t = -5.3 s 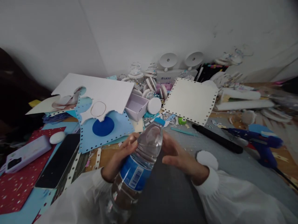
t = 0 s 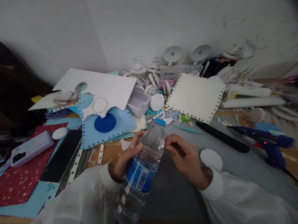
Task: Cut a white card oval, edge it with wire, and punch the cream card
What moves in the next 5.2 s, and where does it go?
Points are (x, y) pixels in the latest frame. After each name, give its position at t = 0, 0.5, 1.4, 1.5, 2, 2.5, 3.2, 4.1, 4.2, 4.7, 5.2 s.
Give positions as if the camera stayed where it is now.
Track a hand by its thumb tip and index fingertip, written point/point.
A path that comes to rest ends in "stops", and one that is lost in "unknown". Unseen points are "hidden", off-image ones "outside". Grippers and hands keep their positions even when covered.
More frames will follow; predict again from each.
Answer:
thin silver wire: (157, 150) (157, 149) (157, 147) (157, 147) (157, 148) (158, 150) (163, 147) (160, 155) (159, 155) stops
left hand: (144, 146)/(147, 134) (144, 145)/(145, 137) (144, 144)/(145, 141) (145, 144)/(145, 141) (144, 144)/(145, 145) (143, 143)/(144, 147) (139, 149)/(149, 136) (142, 152)/(151, 137) (142, 151)/(151, 137) (142, 147)/(150, 138) (142, 148)/(148, 141)
right hand: (166, 145)/(166, 148) (167, 144)/(166, 148) (168, 144)/(168, 146) (168, 144)/(168, 147) (168, 142)/(168, 146) (168, 145)/(168, 150) (175, 145)/(174, 149) (174, 145)/(173, 146) (171, 145)/(171, 147) (168, 144)/(168, 146) (169, 147)/(168, 149)

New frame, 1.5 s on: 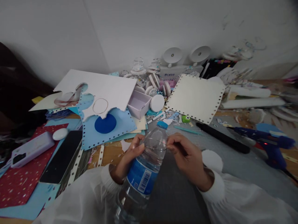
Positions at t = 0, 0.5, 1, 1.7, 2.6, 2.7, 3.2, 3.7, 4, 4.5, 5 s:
thin silver wire: (158, 148) (158, 149) (158, 151) (164, 148) (161, 156) (160, 155) (159, 155) (159, 154) (159, 154) (159, 153) (160, 157)
left hand: (146, 145)/(146, 142) (145, 145)/(146, 146) (144, 144)/(145, 148) (140, 150)/(150, 137) (143, 153)/(152, 138) (143, 152)/(152, 138) (143, 148)/(151, 139) (143, 149)/(149, 142) (145, 148)/(148, 143) (145, 148)/(149, 145) (148, 151)/(151, 149)
right hand: (169, 145)/(169, 148) (169, 143)/(169, 147) (169, 146)/(169, 151) (176, 146)/(175, 150) (174, 146)/(174, 147) (172, 146)/(172, 148) (169, 145)/(169, 147) (170, 148)/(169, 150) (169, 149)/(168, 152) (166, 154)/(167, 159) (166, 156)/(172, 167)

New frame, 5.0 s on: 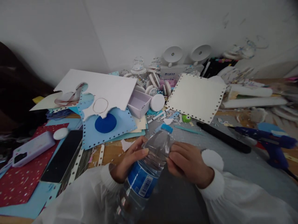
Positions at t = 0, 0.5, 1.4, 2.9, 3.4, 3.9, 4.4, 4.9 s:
clear plastic water bottle with blue label: (143, 176) (142, 177) (134, 165) (139, 171) (139, 172) (140, 172) (140, 173) (142, 174)
thin silver wire: (160, 157) (160, 157) (161, 149) (157, 143) (160, 145) (159, 146) (158, 152) (159, 147)
left hand: (148, 151)/(151, 149) (147, 150)/(149, 149) (132, 135)/(145, 132) (142, 143)/(146, 142) unknown
right hand: (166, 156)/(172, 166) (170, 153)/(175, 166) (167, 153)/(174, 167) (166, 152)/(163, 142) (163, 154)/(158, 137) (162, 152)/(156, 135) (161, 158)/(166, 156) (164, 146)/(172, 158)

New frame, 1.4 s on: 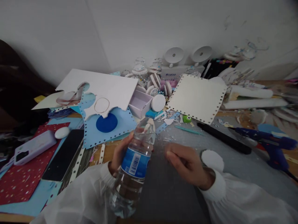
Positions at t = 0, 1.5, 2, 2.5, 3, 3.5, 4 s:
clear plastic water bottle with blue label: (135, 164) (140, 170) (140, 171) (141, 171) (141, 172) (143, 173) (141, 170)
thin silver wire: (162, 148) (158, 143) (161, 144) (160, 145) (159, 151) (160, 147) (160, 144)
left hand: (133, 135)/(146, 132) (143, 142)/(147, 141) unknown
right hand: (168, 153)/(174, 166) (166, 151)/(164, 142) (164, 154)/(159, 137) (163, 151)/(157, 134) (162, 157)/(167, 156) (165, 145)/(173, 157) (172, 144)/(179, 157)

